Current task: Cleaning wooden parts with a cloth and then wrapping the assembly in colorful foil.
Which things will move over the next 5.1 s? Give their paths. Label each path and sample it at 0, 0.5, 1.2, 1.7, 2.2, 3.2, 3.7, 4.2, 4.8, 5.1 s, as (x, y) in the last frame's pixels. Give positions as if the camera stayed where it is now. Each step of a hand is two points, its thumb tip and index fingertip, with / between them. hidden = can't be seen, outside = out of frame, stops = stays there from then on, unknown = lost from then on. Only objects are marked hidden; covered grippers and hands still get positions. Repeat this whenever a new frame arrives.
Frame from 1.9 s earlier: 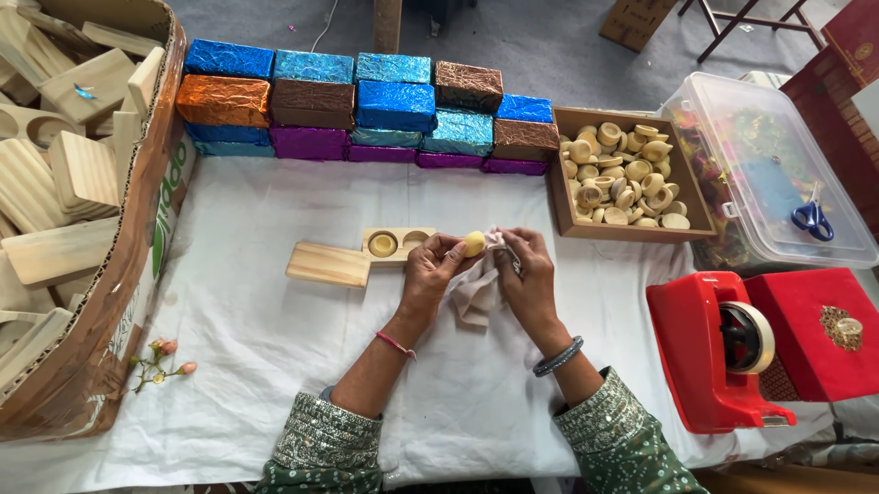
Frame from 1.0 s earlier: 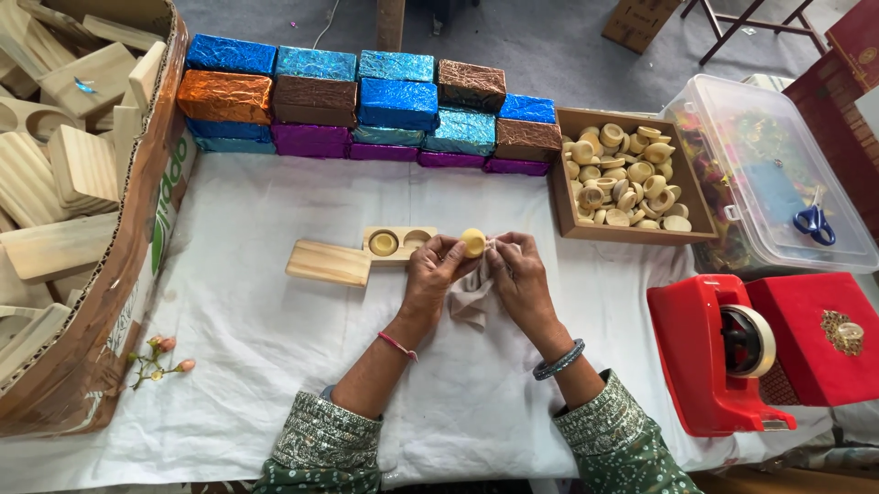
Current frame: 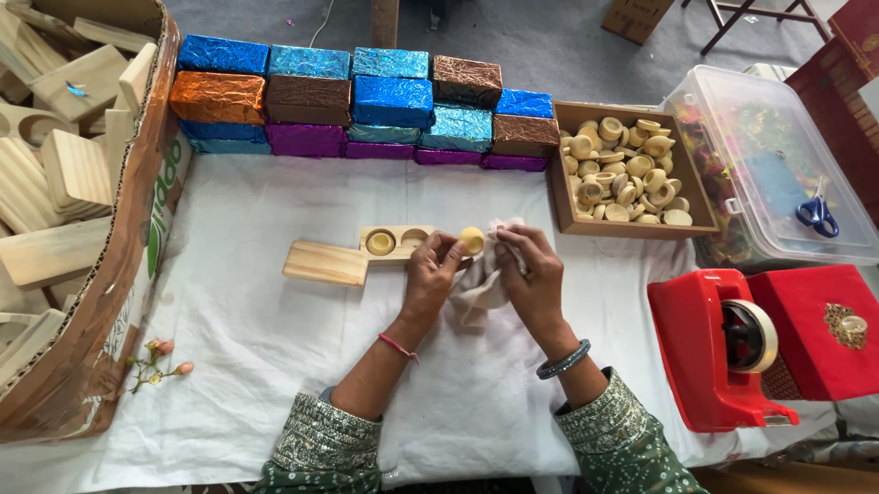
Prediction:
small round wooden cup: (471, 242) (476, 250) (475, 244) (477, 241) (474, 244) (399, 212) (423, 242) (415, 246) stops
pale cleaning cloth: (481, 284) (476, 288) (478, 291) (476, 285) (477, 285) (482, 287) (480, 288) (515, 265) (543, 259) (543, 259)
left hand: (464, 243)/(466, 247) (477, 255)/(477, 256) (470, 249)/(475, 254) (474, 253)/(475, 252) (478, 255)/(478, 253) (390, 216)/(392, 195) (411, 242)/(418, 227) (334, 210)/(336, 191) (294, 231)/(281, 250) (355, 224)/(308, 208)
right hand: (502, 246)/(496, 232) (489, 255)/(490, 231) (486, 253)/(488, 233) (488, 253)/(491, 231) (487, 254)/(485, 233) (497, 250)/(497, 239) (491, 252)/(491, 240) (519, 236)/(519, 225) (423, 274)/(436, 216) (421, 274)/(429, 229)

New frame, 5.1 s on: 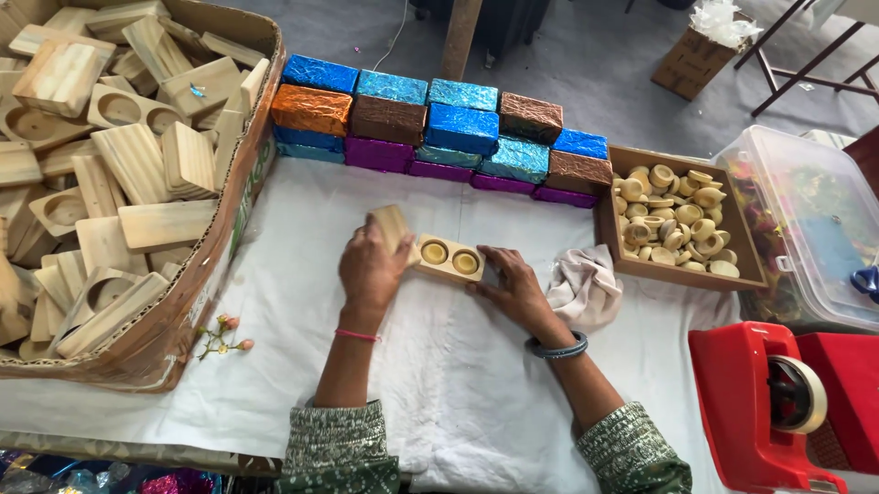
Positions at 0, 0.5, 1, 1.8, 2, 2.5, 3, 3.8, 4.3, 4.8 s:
wooden box with swivel lid: (430, 255) (460, 269) (452, 270) (456, 267) (456, 262) (457, 261) (481, 261) (440, 260) stops
pale cleaning cloth: (584, 284) (584, 284) (584, 284) (584, 284) (584, 284) (575, 295) (433, 244) (470, 264) (489, 238) (439, 257)
left hand: (414, 235)/(372, 216) (465, 297)/(450, 231) (445, 295)/(438, 247) (443, 291)/(433, 230) (443, 285)/(433, 227) (445, 285)/(434, 227) (419, 275)/(425, 218) (437, 287)/(434, 242) (433, 287)/(426, 215) (420, 283)/(431, 218)
right hand: (469, 288)/(480, 247) (473, 294)/(485, 239) (468, 291)/(477, 251) (472, 295)/(485, 254) (477, 290)/(491, 248) (575, 306)/(581, 273) (425, 269)/(425, 248) (467, 283)/(477, 242) (489, 253)/(496, 224) (431, 282)/(443, 236)

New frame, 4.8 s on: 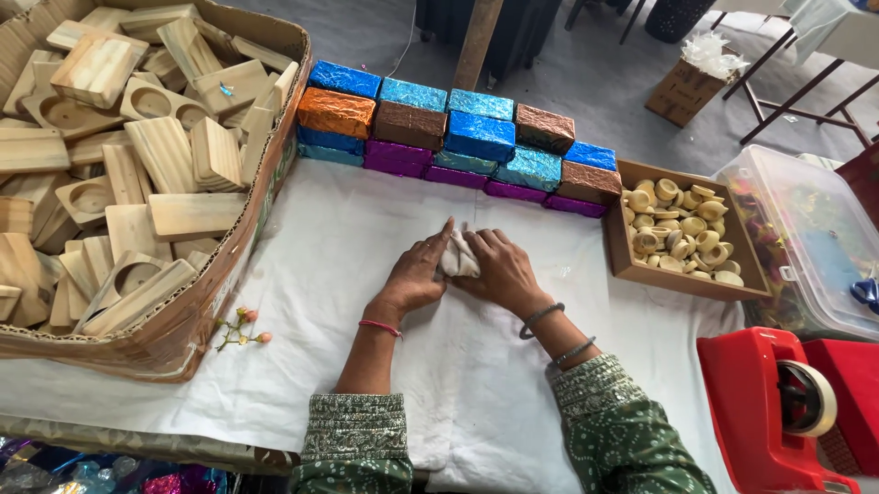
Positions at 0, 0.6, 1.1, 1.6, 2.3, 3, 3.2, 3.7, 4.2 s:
wooden box with swivel lid: (464, 260) (456, 258) (481, 270) (484, 267) (490, 261) (490, 248) (508, 268) (478, 282) (489, 310)
pale cleaning cloth: (460, 255) (484, 268) (539, 244) (458, 254) (530, 257) (536, 277) (547, 254) (515, 278) (524, 276)
left hand: (438, 281)/(452, 218) (462, 294)/(460, 234) (468, 300)/(459, 234) (466, 297)/(454, 222) (488, 275)/(469, 248) (475, 263)/(465, 242) (493, 282)/(486, 256) (470, 265)/(448, 254) (489, 274)/(507, 282)
right hand: (452, 279)/(465, 235) (490, 297)/(494, 265) (539, 263)/(553, 241) (458, 266)/(462, 249) (526, 258)/(526, 247) (535, 276)/(538, 266) (546, 271)/(539, 241) (483, 307)/(515, 271) (517, 285)/(519, 259)

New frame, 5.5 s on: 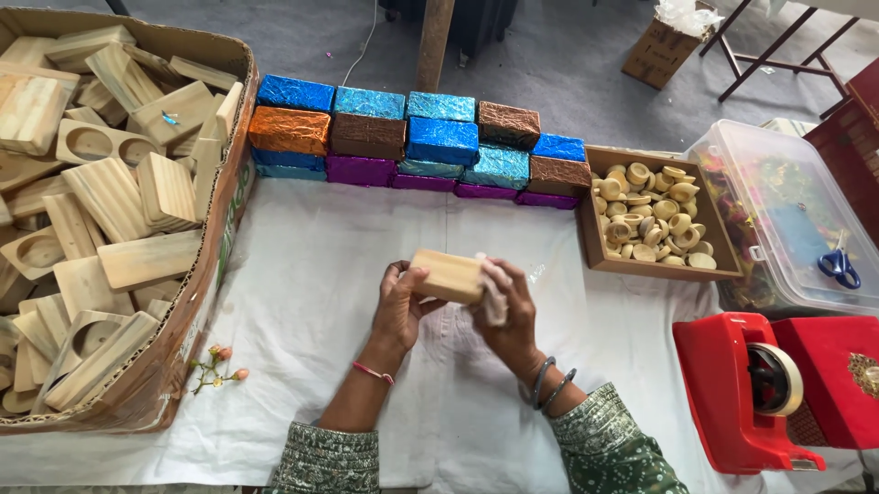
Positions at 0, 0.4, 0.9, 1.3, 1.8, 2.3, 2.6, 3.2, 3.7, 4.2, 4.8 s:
wooden box with swivel lid: (448, 276) (458, 268) (442, 266) (441, 272) (445, 278) (430, 272) stops
pale cleaning cloth: (493, 292) (492, 273) (485, 322) (537, 315) (496, 359) (482, 361) (465, 364) (448, 360) (442, 351) (427, 353) (451, 339)
left hand: (422, 268)/(416, 263) (447, 276)/(451, 261) (430, 270)/(427, 257) (433, 295)/(421, 251) (426, 300)/(423, 248) (175, 414)/(151, 388) outside outside outside outside outside
right hand: (467, 299)/(482, 264) (472, 286)/(490, 247) (474, 326)/(466, 309) (509, 311)/(508, 292) (500, 317)/(497, 298) (497, 321)/(494, 302) (494, 319)/(490, 301) (490, 308)/(489, 296) (492, 306)/(490, 293) (485, 303)/(482, 298) (499, 305)/(495, 295)

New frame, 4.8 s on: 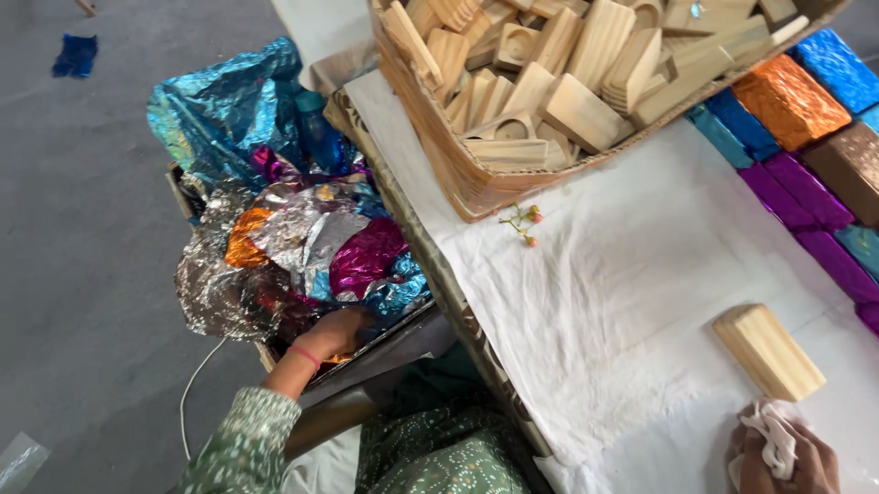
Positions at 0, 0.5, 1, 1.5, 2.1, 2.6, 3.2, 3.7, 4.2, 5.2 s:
pale cleaning cloth: (772, 436) (769, 431) (772, 431) outside (861, 486) stops
light blue foil sheet: (398, 288) (325, 278) (336, 233) (361, 235) (356, 293) (309, 296) (310, 245) (218, 175) stops
orange foil sheet: (249, 237) (249, 237) (222, 214) (240, 193) (220, 197) stops
purple foil sheet: hidden (343, 334) (343, 334) (343, 334) (343, 334) (343, 334) hidden hidden hidden (335, 237)
left hand: (362, 338)/(370, 324) (370, 301)/(379, 286) (321, 203)/(322, 199) (303, 184)/(301, 189) (354, 253)/(348, 252) (338, 348)/(333, 338) (356, 285)/(355, 276) (335, 215)/(331, 202) (353, 263)/(353, 234) (382, 299)/(373, 298)
right hand: (753, 435)/(764, 425) (752, 437)/(767, 422) (757, 434)/(771, 419) outside (757, 412)/(788, 390) (705, 373)/(718, 358) (693, 374)/(697, 364) (673, 365)/(673, 351) (383, 270)/(362, 243) (379, 277)/(364, 261)

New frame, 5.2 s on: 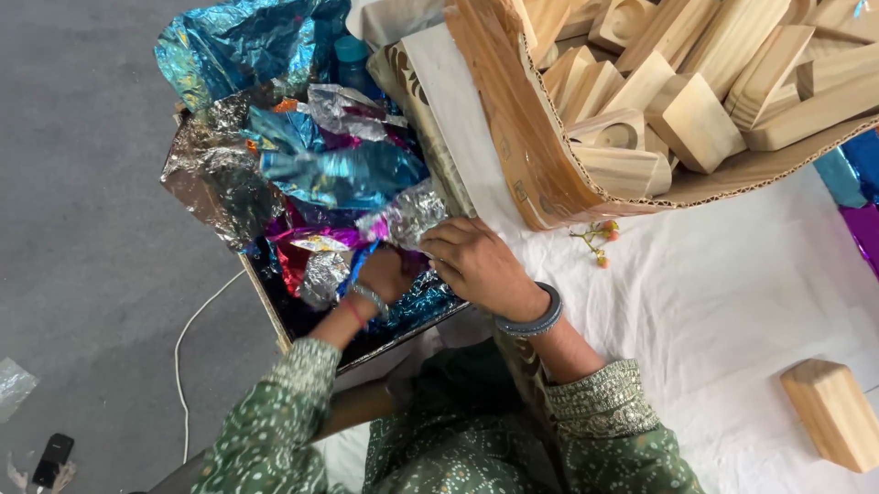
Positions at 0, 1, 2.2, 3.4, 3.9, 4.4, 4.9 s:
pink and silver foil sheet: hidden hidden (408, 242) (576, 265) (590, 285) (686, 344) (676, 352)
light blue foil sheet: (336, 167) (336, 167) (336, 167) (336, 167) (336, 167) (414, 189) (351, 152)
purple foil sheet: (402, 220) (421, 217) (446, 289) stops
left hand: (410, 277)/(399, 273) (358, 268)/(358, 251) (319, 246)/(317, 223) (329, 264)/(329, 256) (510, 286)/(552, 242) (443, 257)/(493, 252) (388, 235)/(398, 204)
right hand: (436, 268)/(423, 249) (445, 264)/(435, 252) (504, 233)/(488, 226) (673, 283)/(665, 275) (665, 294)/(653, 285) (783, 375)/(775, 362) (771, 422)/(760, 409)

